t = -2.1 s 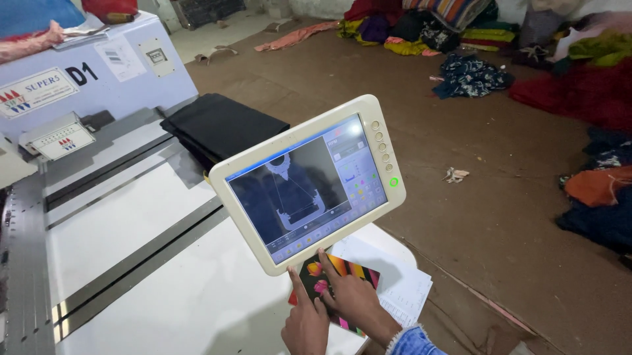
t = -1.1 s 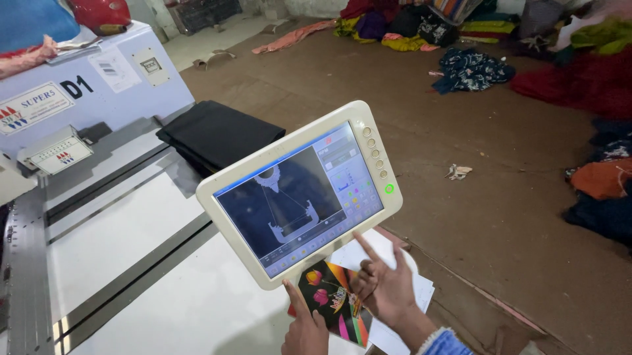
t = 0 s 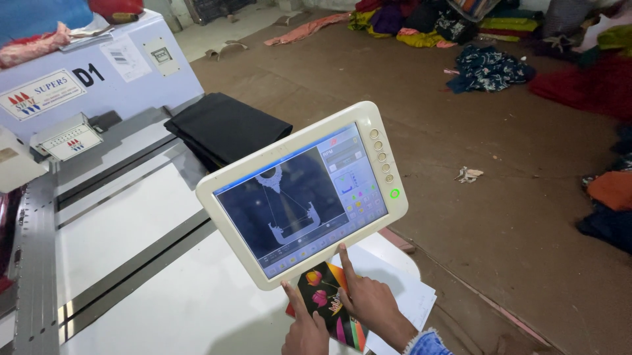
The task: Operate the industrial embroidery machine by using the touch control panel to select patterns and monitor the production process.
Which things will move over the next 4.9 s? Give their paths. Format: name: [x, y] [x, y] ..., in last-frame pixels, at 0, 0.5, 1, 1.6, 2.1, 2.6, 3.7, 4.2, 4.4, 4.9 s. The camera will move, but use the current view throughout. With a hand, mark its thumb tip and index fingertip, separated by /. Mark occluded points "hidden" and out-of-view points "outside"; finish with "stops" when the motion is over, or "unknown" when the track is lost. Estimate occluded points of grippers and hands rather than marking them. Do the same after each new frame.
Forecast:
left hand: [318, 314]/[284, 283] [317, 312]/[284, 283] [315, 313]/[283, 284] [318, 312]/[282, 285] [318, 312]/[284, 283] [318, 313]/[284, 284] [317, 314]/[284, 284] [313, 317]/[282, 284] [311, 319]/[282, 285] [303, 315]/[277, 287]
right hand: [338, 289]/[343, 246] [361, 263]/[367, 225] [340, 275]/[347, 236] [308, 266]/[306, 272] [376, 243]/[386, 210] [368, 257]/[382, 217] [375, 260]/[381, 219] [371, 260]/[379, 220] stops

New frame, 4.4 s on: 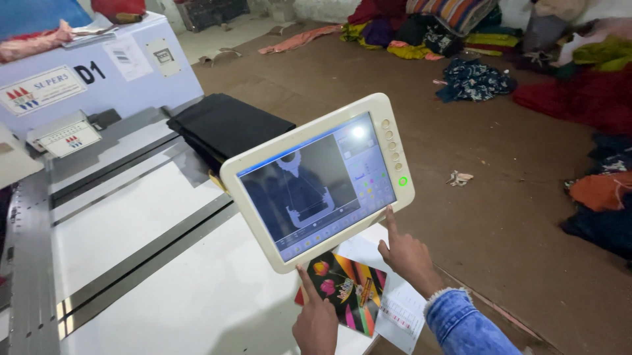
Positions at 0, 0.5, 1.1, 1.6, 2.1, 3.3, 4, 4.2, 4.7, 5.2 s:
right hand: [381, 243]/[389, 207] [380, 244]/[388, 206] [379, 244]/[389, 207] [378, 243]/[389, 206] [324, 279]/[311, 245] [345, 225]/[347, 206] [334, 270]/[340, 239] [335, 271]/[340, 240] [339, 278]/[340, 241] [345, 272]/[342, 237]

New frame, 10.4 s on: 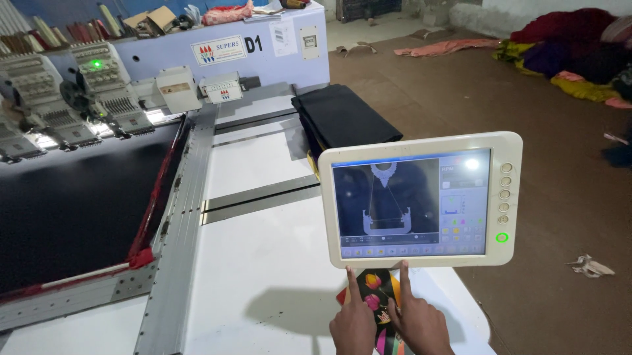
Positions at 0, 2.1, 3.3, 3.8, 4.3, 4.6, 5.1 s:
left hand: [364, 304]/[346, 269] outside/[314, 352] [355, 305]/[341, 267] [359, 303]/[341, 268] stops

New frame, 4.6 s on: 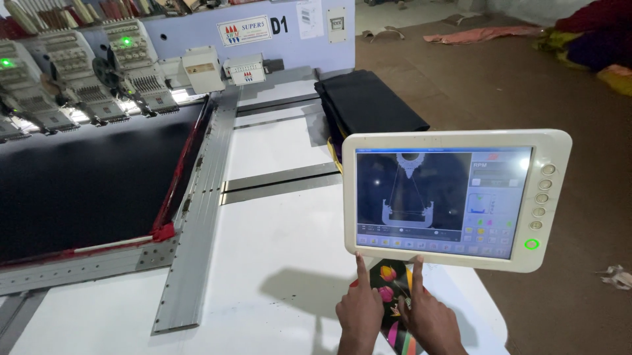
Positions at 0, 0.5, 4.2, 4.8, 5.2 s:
left hand: [374, 291]/[356, 255] [375, 293]/[357, 253] [353, 334]/[351, 309] [387, 301]/[380, 277] [394, 294]/[387, 285]
right hand: [398, 300]/[420, 257] [403, 305]/[420, 258] [394, 301]/[407, 261] [402, 302]/[420, 261] [399, 301]/[418, 260]

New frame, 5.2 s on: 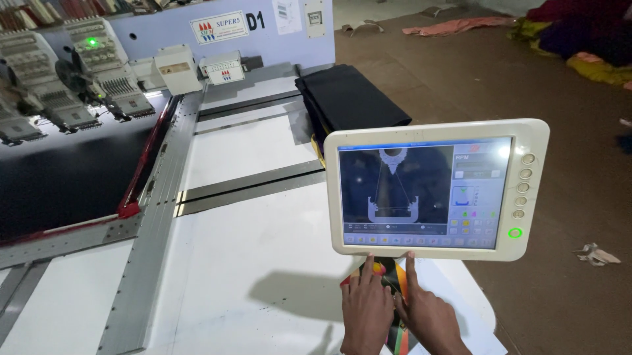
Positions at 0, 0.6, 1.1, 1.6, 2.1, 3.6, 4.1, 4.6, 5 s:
left hand: [388, 288]/[381, 280] [392, 292]/[382, 286] [391, 298]/[383, 292] stops
right hand: [393, 295]/[410, 253] [395, 296]/[410, 254] [396, 305]/[411, 255] [398, 305]/[410, 255] [398, 307]/[410, 255] [400, 308]/[411, 255] [398, 307]/[411, 255] stops

